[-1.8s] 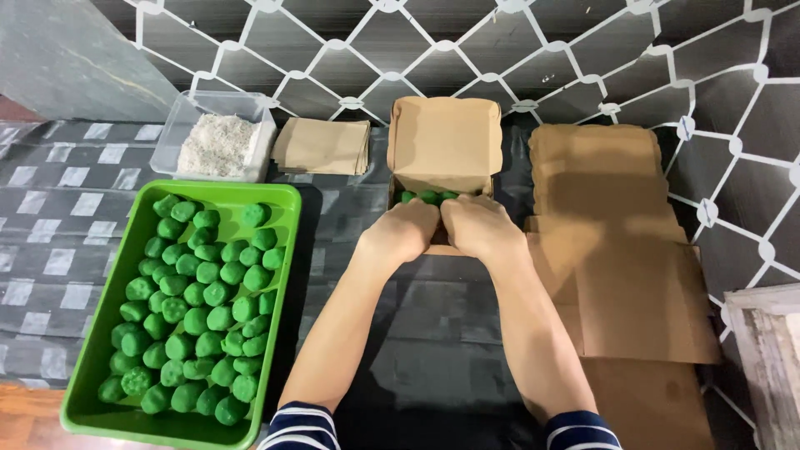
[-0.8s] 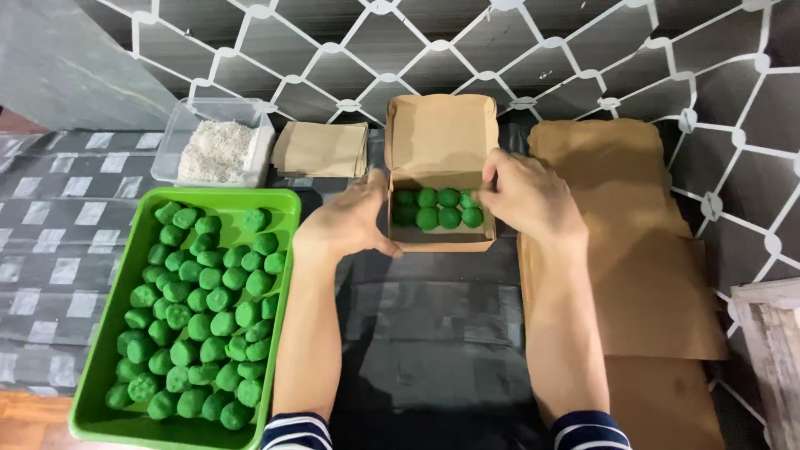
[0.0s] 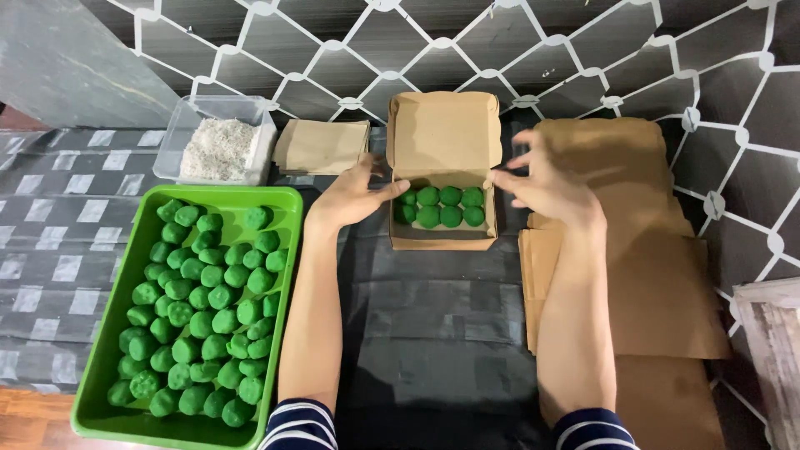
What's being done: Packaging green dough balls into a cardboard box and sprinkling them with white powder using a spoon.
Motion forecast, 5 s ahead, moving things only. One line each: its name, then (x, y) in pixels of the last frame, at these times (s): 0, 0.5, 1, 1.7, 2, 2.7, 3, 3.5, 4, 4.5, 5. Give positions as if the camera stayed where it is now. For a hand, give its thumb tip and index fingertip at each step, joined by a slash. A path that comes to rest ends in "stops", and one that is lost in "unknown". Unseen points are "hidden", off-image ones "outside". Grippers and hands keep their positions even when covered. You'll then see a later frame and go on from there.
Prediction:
open brown cardboard box: (444, 175) (442, 186) (440, 184) (438, 175) (440, 169) (438, 163) (436, 164) (435, 161) stops
left hand: (412, 178)/(388, 165) (403, 181)/(367, 170) (461, 243)/(443, 255) (471, 239)/(455, 246) (467, 239)/(456, 236) (459, 235)/(463, 217) (458, 238)/(461, 222) (460, 230)/(459, 215) (413, 157)/(408, 144) (276, 178)/(257, 161) (181, 129)/(165, 149)
right hand: (493, 176)/(523, 140) (480, 192)/(500, 157) (468, 167)/(493, 167) (446, 155)/(464, 157) (453, 148)/(465, 152) (455, 151)/(473, 146) (452, 151)/(468, 142) (452, 151)/(472, 149) (458, 147)/(476, 142) (463, 157)/(461, 154) (463, 158)/(461, 153)

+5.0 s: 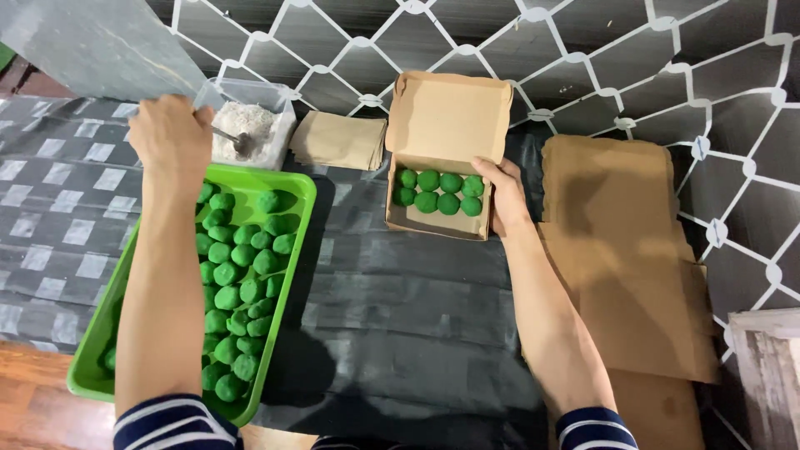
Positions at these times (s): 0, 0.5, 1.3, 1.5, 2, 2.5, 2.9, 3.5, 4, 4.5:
metal spoon: (225, 135) (227, 129) (226, 132) (223, 138) (240, 141) (231, 143) (225, 145) (203, 162) stops
left hand: (206, 107)/(188, 126) (218, 105)/(219, 120) (208, 129)/(220, 129) (210, 140)/(219, 138) (225, 145)/(219, 150) (219, 153)/(204, 159) (215, 155)/(215, 165) (178, 174)/(194, 195) (188, 177)/(202, 188) (178, 165)/(196, 181)
right hand: (475, 162)/(473, 157) (471, 156)/(483, 153) (466, 156)/(477, 153) (466, 157)/(477, 153) (461, 157)/(473, 153) (459, 158)/(468, 153) (457, 159)/(467, 151) (458, 154)/(471, 150) (457, 152)/(472, 148) (463, 157)/(471, 152)

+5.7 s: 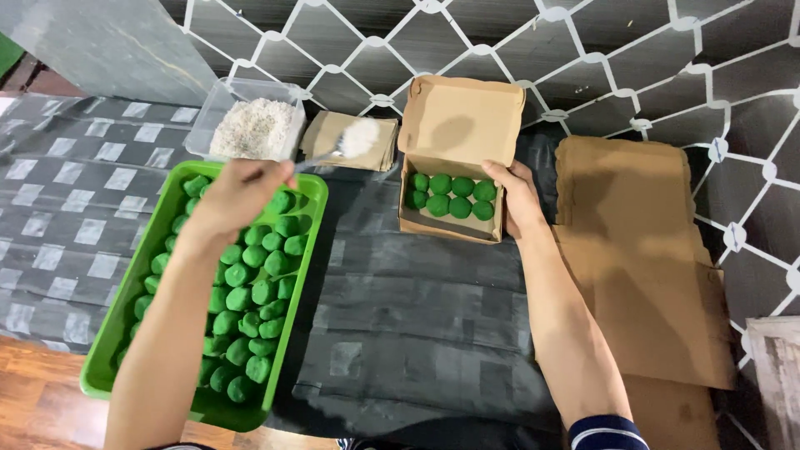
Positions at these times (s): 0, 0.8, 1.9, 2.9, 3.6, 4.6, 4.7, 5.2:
metal spoon: (315, 160) (413, 212) (432, 224) (434, 222) (431, 216) (405, 210) (378, 194) (192, 131)
left hand: (284, 168)/(288, 195) (389, 213)/(380, 233) (410, 225)/(397, 230) (409, 224)/(396, 228) (406, 219)/(394, 224) (369, 218)/(370, 242) (336, 203)/(341, 228) (167, 140)/(163, 157)
right hand: (472, 156)/(482, 152) (475, 154)/(493, 151) (472, 158)/(485, 154) (473, 159)/(487, 153) (480, 161)/(498, 157) (480, 161)/(497, 155) (478, 161)/(495, 155) (484, 168)/(487, 158)

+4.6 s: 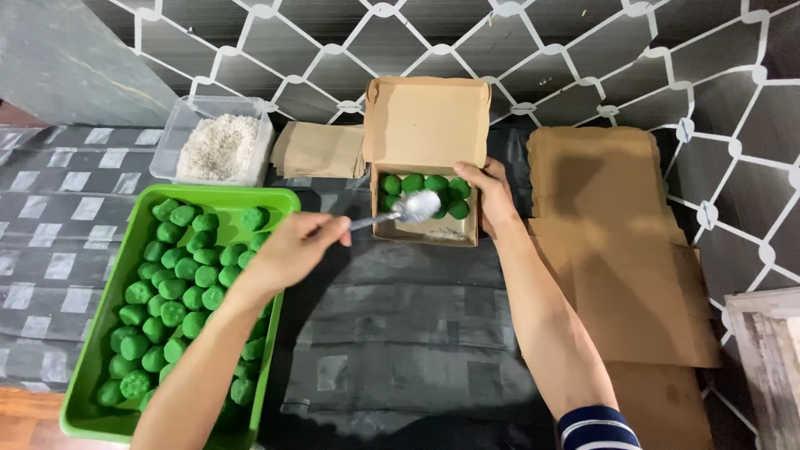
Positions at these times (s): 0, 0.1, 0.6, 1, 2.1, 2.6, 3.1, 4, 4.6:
metal spoon: (379, 219) (350, 206) (155, 155) (208, 157) (186, 174) (183, 175) (188, 173) (193, 190) (333, 199)
left hand: (343, 230)/(346, 255) (307, 219)/(315, 244) (129, 168)/(127, 185) (193, 166)/(187, 179) (168, 187)/(178, 206) (160, 191)/(169, 206) (168, 191)/(178, 208) (186, 181)/(167, 221) (297, 206)/(287, 238)

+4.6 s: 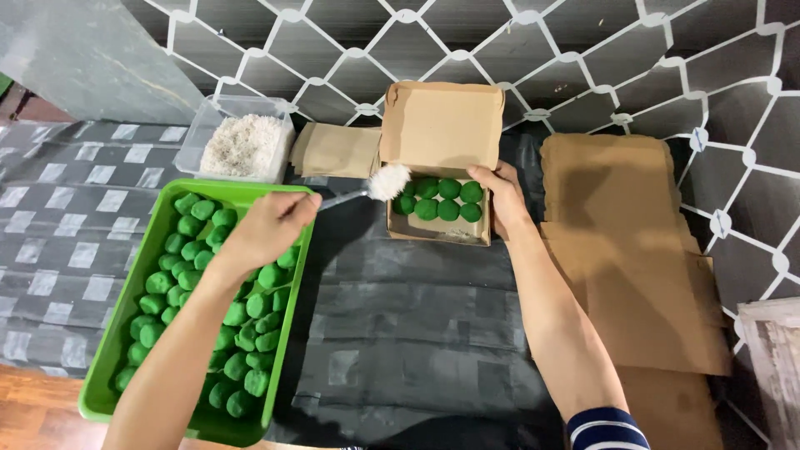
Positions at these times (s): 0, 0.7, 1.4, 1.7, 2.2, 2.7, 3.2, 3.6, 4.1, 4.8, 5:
metal spoon: (349, 196) (372, 211) (374, 218) (378, 224) (380, 221) (385, 219) (390, 225) (400, 224) (422, 226) (439, 229) (429, 231)
left hand: (315, 202)/(304, 233) (340, 214)/(333, 227) (346, 219)/(333, 228) (350, 226)/(338, 233) (338, 221)/(339, 236) (335, 223)/(347, 235) (350, 231)/(363, 230) (363, 224)/(373, 227) (382, 228)/(389, 238) (403, 236)/(408, 244) (388, 234)/(394, 246)

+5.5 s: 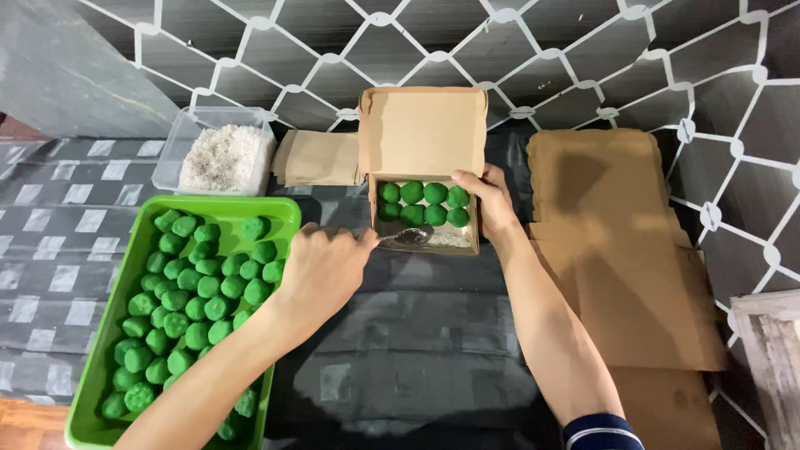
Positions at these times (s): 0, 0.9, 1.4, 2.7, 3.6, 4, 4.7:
metal spoon: (388, 238) (378, 231) (378, 227) (376, 222) (368, 222) (367, 224) (362, 222)
left hand: (345, 248)/(354, 258) (332, 232)/(344, 256) (332, 233)/(341, 252) (347, 221)/(332, 239) (338, 224)/(321, 244) (339, 223)/(322, 245) (331, 225)/(312, 248)
right hand: (454, 173)/(467, 165) (450, 174)/(465, 166) (448, 173)/(463, 166) (449, 163)/(462, 144) (459, 225)/(464, 234) (460, 228)/(467, 238) (443, 196)/(431, 196)

